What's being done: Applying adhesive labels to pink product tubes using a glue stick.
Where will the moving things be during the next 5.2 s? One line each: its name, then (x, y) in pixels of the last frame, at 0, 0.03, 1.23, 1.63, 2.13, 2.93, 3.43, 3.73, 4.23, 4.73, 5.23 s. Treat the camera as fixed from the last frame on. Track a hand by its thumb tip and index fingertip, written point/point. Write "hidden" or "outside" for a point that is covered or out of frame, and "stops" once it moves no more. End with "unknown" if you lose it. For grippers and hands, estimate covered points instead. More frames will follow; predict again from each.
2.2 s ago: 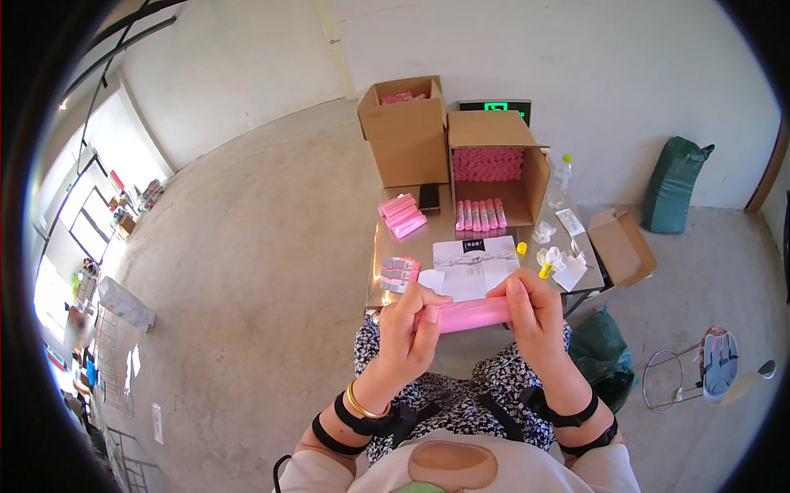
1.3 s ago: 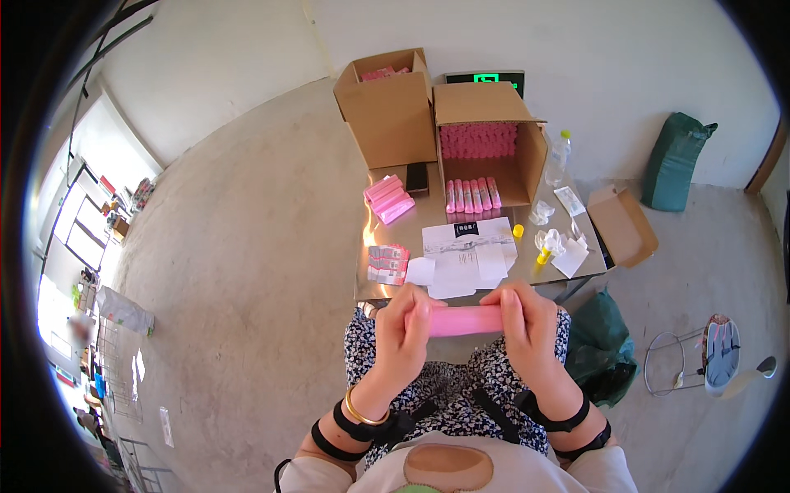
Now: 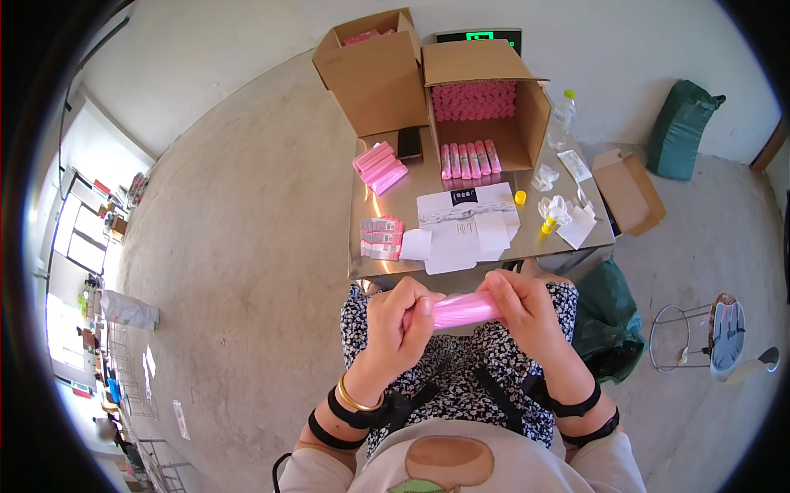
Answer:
pink roll: (462, 311) (462, 310) (470, 311) (460, 310) (458, 303) (497, 273) (471, 262) (461, 260) (469, 280) stops
printed paper label with white back: (416, 244) (416, 244) (416, 244) (416, 244) (416, 244) (415, 246) (430, 244) (455, 251) (476, 266) stops
left hand: (424, 287)/(431, 295) (424, 288)/(429, 296) (431, 292)/(438, 304) (425, 297)/(441, 296) (430, 301)/(436, 294) (410, 263)/(413, 270) (420, 267)/(422, 268) (441, 284)/(442, 274) (456, 307)/(444, 271) (457, 306)/(456, 279) (462, 306)/(458, 275)
right hand: (491, 284)/(486, 295) (489, 286)/(485, 297) (509, 285)/(500, 297) (507, 293)/(495, 292) (509, 303)/(499, 269) (522, 279)/(515, 271) (499, 268)/(492, 258) (494, 270)/(496, 254) (518, 296)/(529, 279) (522, 307)/(536, 284) (526, 305)/(537, 287)

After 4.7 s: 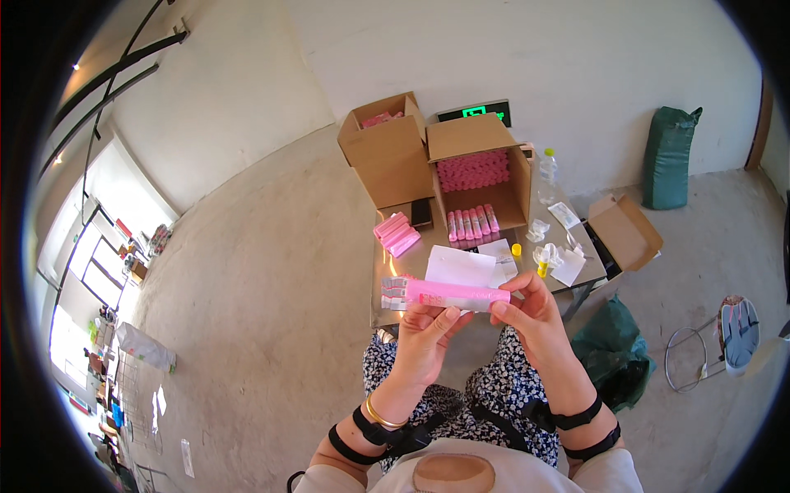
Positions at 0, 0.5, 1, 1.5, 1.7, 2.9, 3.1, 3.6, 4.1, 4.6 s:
pink roll: (458, 295) (458, 294) (456, 297) (457, 299) (466, 305) (475, 320) (476, 322) (475, 332) (473, 337) (474, 339)
printed paper label with white back: (458, 279) (456, 276) (454, 284) (453, 290) (461, 296) (472, 324) (474, 327) (476, 337) (473, 342) (473, 345)
left hand: (451, 312)/(449, 293) (453, 310)/(450, 289) (453, 307)/(454, 287) (452, 307)/(451, 294) (461, 312)/(457, 295) (444, 322)/(458, 315) (445, 323)/(458, 319) (444, 334)/(457, 332) (435, 338)/(452, 337) (433, 344)/(452, 341)
right hand: (497, 306)/(507, 290) (499, 303)/(508, 292) (497, 305)/(507, 296) (481, 314)/(484, 292) (488, 308)/(495, 296) (501, 319)/(492, 313) (501, 321)/(492, 315) (515, 338)/(493, 331) (504, 355)/(490, 338) (503, 356)/(490, 341)

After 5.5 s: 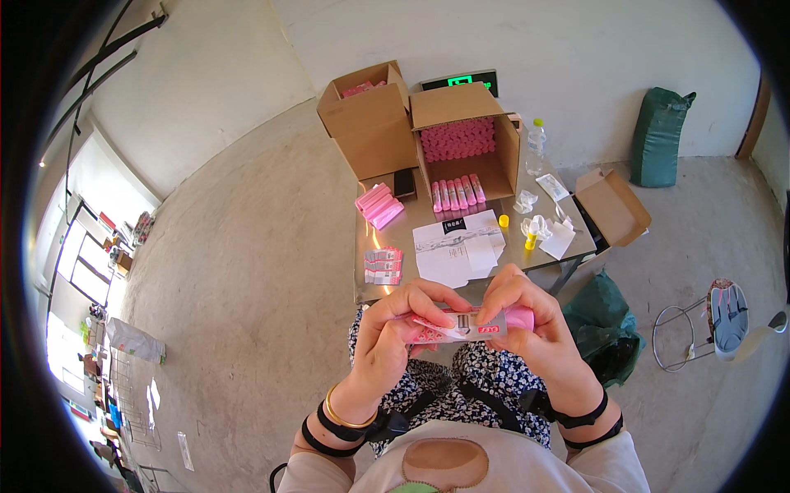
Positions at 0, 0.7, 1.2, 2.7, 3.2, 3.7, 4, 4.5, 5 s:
pink roll: (467, 323) (466, 319) (458, 322) (440, 303) (447, 274) (455, 249) (450, 263) (461, 268) (489, 302)
printed paper label with white back: (463, 327) (466, 321) (465, 328) (439, 304) (446, 274) (455, 249) (450, 263) (461, 268) (489, 302)
yellow glue stick: (531, 240) (531, 240) (531, 240) (531, 240) (531, 240) (531, 240) (531, 240) (519, 241) (541, 279)
left hand: (414, 322)/(444, 325) (452, 339)/(457, 316) (444, 341)/(452, 334) (378, 286)/(413, 276) (400, 249)/(429, 228) (441, 243)/(459, 236) (444, 249)/(467, 252) (450, 249)/(487, 252) (485, 280)/(514, 285)
right hand: (500, 340)/(486, 324) (502, 313)/(496, 301) (501, 319)/(483, 305) (465, 344)/(474, 301) (462, 309)/(473, 274) (461, 278)/(482, 257) (525, 258)/(537, 249) (517, 248)/(519, 236) (512, 297)/(524, 265)

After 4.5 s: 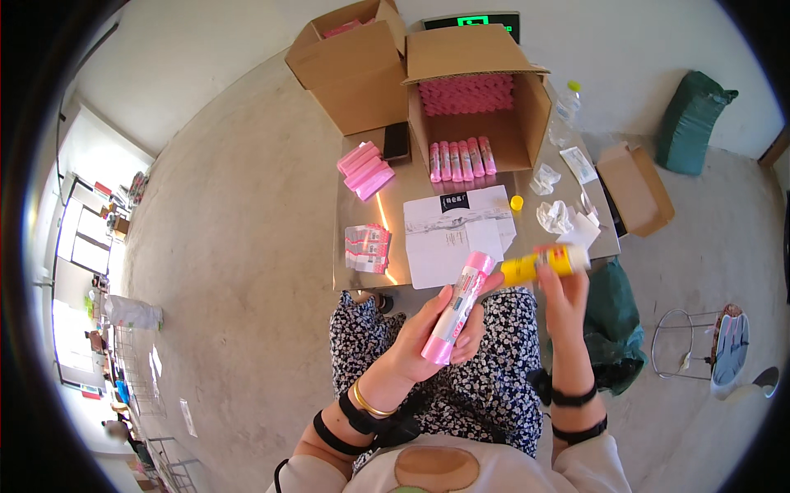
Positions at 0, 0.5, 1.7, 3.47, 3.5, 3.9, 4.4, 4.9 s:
pink roll: (459, 307) (489, 396) (453, 414) (469, 309) (466, 307) (457, 296) (681, 389) (707, 312)
printed paper label with white back: (459, 307) (489, 396) (453, 414) (469, 309) (466, 307) (457, 296) (675, 387) (707, 312)
yellow glue stick: (544, 264) (562, 401) (508, 478) (544, 249) stops
left hand: (446, 283)/(499, 281) (487, 374)/(527, 367) (435, 391)/(478, 407) (465, 303)/(476, 297) (461, 299)/(472, 295) (441, 279)/(469, 278) (439, 336)/(458, 314) (427, 380)/(440, 358)
right hand: (539, 269)/(544, 251) (519, 411)/(550, 391) (467, 476)/(489, 473) (540, 251)/(552, 245) (539, 251)/(551, 244) (546, 270)/(558, 256) (645, 388)/(680, 373) (716, 351)/(733, 346)

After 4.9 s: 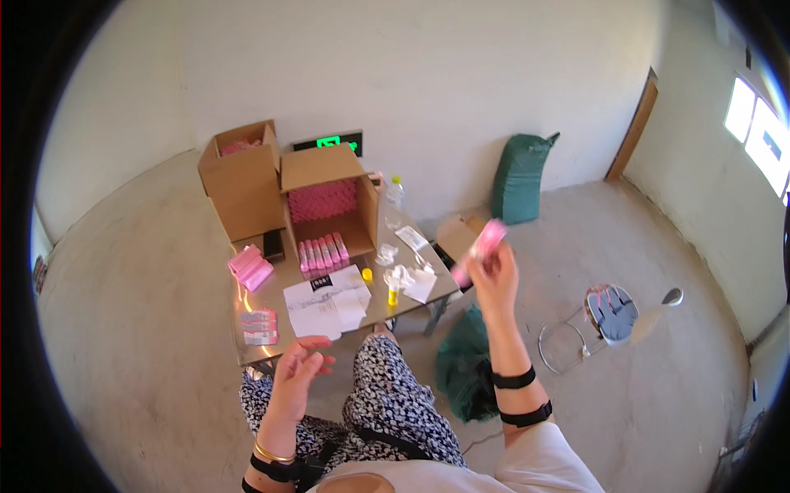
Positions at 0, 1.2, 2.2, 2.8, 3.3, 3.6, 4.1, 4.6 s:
pink roll: (479, 253) (362, 247) (345, 243) stops
printed paper label with white back: (479, 253) (362, 247) (345, 243) stops
printed paper label with white back: (257, 328) (257, 328) (260, 327) (258, 326) (243, 323) (270, 323) (281, 334) (288, 339)
left hand: (319, 360)/(323, 347) (283, 347)/(289, 345) (280, 336)/(267, 329) (271, 337)/(265, 333) (241, 330)/(238, 330) (259, 335)/(258, 335) (267, 324)/(270, 318) (276, 333)/(279, 322)
right hand: (501, 267)/(515, 258) (356, 245)/(368, 248) (317, 301)/(317, 298) (359, 326)/(358, 325) (339, 334)/(338, 334) (291, 321)/(288, 325) (296, 334)/(295, 337) (302, 323)/(302, 318)

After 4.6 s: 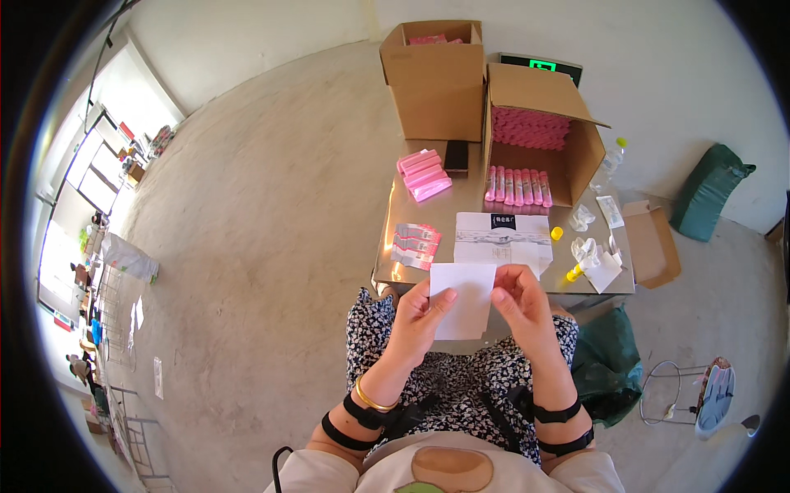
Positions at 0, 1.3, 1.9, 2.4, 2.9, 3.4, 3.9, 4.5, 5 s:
printed paper label with white back: (462, 301) (460, 324) (463, 329) (461, 299) (471, 289) (424, 237) (432, 223) stops
left hand: (452, 292)/(459, 275) (462, 313)/(465, 286) (461, 311)/(467, 289) (450, 295)/(453, 283) (456, 293)/(455, 286) (407, 243)/(400, 238) (428, 206)/(406, 197) (406, 189)/(385, 191) (407, 192)/(397, 191)
right hand: (491, 291)/(491, 282) (502, 281)/(503, 286) (499, 286)/(497, 282) (472, 307)/(474, 296) (482, 322)/(482, 320) (529, 276)/(536, 265) (605, 285)/(610, 262) (562, 272)/(564, 251) (543, 279)/(542, 258)

